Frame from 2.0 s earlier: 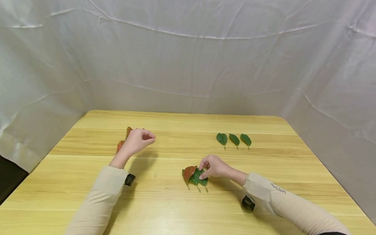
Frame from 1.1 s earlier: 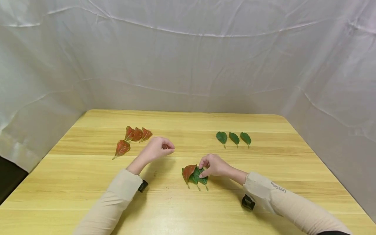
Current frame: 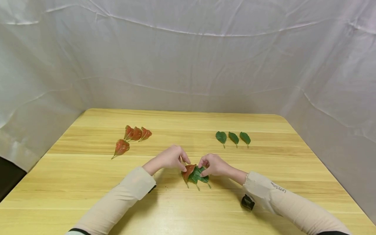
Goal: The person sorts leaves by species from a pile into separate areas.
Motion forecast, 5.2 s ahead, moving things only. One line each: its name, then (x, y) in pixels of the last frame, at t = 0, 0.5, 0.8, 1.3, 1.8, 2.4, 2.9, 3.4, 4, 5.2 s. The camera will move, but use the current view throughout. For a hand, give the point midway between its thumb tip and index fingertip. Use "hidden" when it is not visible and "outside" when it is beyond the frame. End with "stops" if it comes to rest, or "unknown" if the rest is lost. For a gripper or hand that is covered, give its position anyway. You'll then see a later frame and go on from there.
green leaf: (203, 175) (203, 174) (204, 173) (206, 168) (219, 159) (227, 156) stops
right hand: (202, 172) (203, 172) (204, 171) (208, 167) (221, 156) (229, 155) (230, 158) (229, 157) (223, 158) (204, 175)

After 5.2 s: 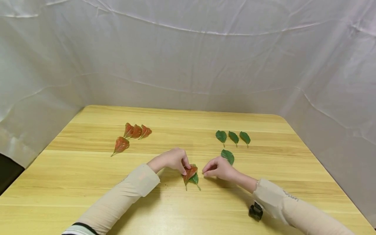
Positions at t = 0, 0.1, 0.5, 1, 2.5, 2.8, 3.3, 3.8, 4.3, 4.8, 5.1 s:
red leaf: (190, 173) (190, 173) (190, 173) (190, 172) (183, 174) (179, 175) (175, 174) (175, 165) (181, 163) (179, 159) (175, 158)
left hand: (189, 172) (189, 172) (189, 172) (190, 170) (185, 173) (180, 172) (170, 171) (173, 165) (179, 156) (178, 155) (174, 152)
right hand: (205, 174) (204, 175) (199, 178) (199, 180) stops

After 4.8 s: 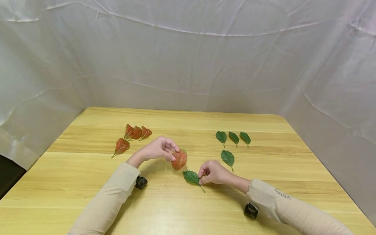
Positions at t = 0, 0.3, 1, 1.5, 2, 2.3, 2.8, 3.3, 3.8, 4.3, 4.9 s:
red leaf: (179, 160) (175, 159) (162, 150) (147, 146) (137, 148) (134, 149) (134, 151) stops
green leaf: (192, 178) (193, 177) (194, 176) (194, 175) (194, 175) (194, 176) (195, 176) (196, 174) (200, 171) (211, 161) (234, 152)
left hand: (178, 156) (174, 153) (160, 147) (147, 142) (137, 142) (136, 145) (136, 147) (135, 147) stops
right hand: (201, 182) (201, 181) (201, 179) (199, 179) (197, 180) (198, 180) (200, 179) (201, 179) (204, 175) (215, 164) (236, 154)

